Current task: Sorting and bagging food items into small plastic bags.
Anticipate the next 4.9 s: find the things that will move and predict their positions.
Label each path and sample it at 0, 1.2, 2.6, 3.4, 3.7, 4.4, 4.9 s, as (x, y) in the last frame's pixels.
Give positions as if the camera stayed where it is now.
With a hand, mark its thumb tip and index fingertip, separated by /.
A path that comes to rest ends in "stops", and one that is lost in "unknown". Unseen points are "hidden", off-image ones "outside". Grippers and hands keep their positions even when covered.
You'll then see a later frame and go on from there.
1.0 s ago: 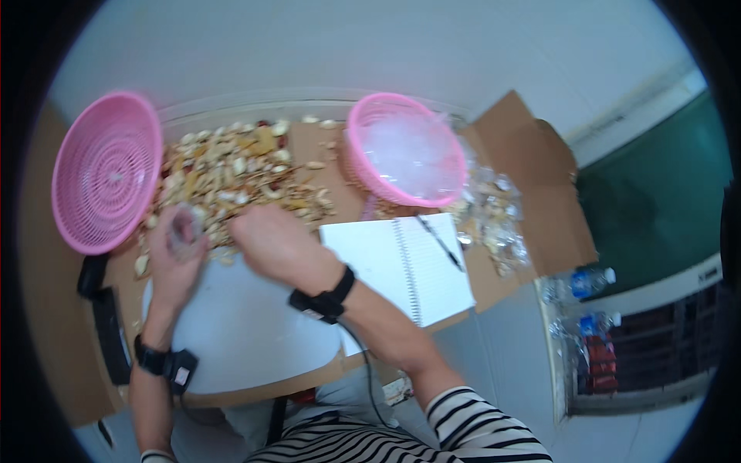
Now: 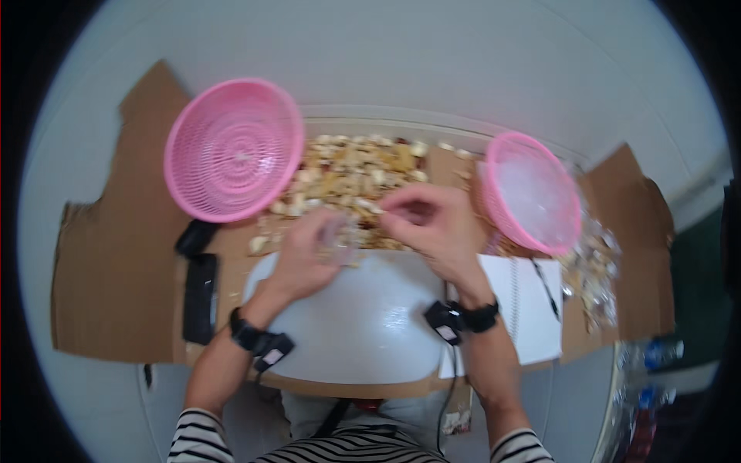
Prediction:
small clear plastic bag: (338, 237) (361, 211) (318, 207) (321, 202) (322, 206) (328, 217) (318, 219)
left hand: (346, 247)/(340, 228) (363, 231)/(350, 212) (340, 223)/(327, 207) (339, 218)/(331, 194) (345, 227)/(335, 204) (349, 236)/(337, 211) (341, 237)/(329, 213)
right hand: (383, 222)/(380, 208) (385, 247)/(387, 241) (402, 211)/(404, 209) (395, 238)/(397, 230) (397, 236)/(396, 233) (394, 235)/(396, 232) (389, 226)/(389, 223)

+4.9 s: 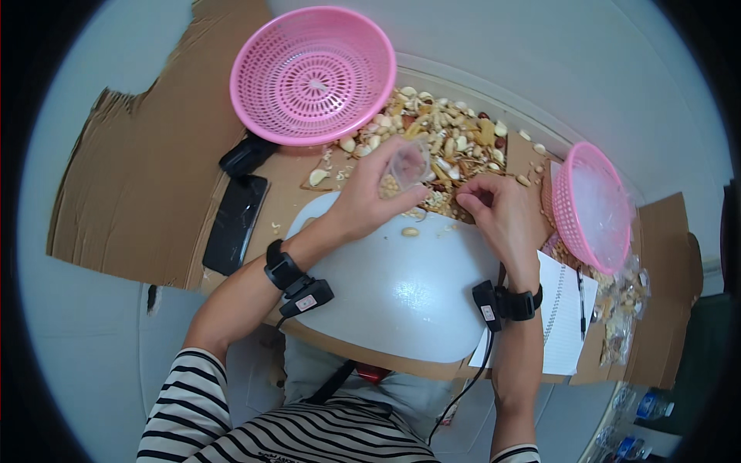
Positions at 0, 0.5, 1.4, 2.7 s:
small clear plastic bag: (404, 168) (403, 172) (412, 179) (419, 206)
left hand: (425, 193)/(417, 165) (423, 196)/(417, 167) (431, 206)/(427, 180) (429, 225)/(427, 195)
right hand: (468, 198)/(468, 196) (484, 195)/(484, 191) (449, 216)/(459, 204) (449, 195)/(447, 186)

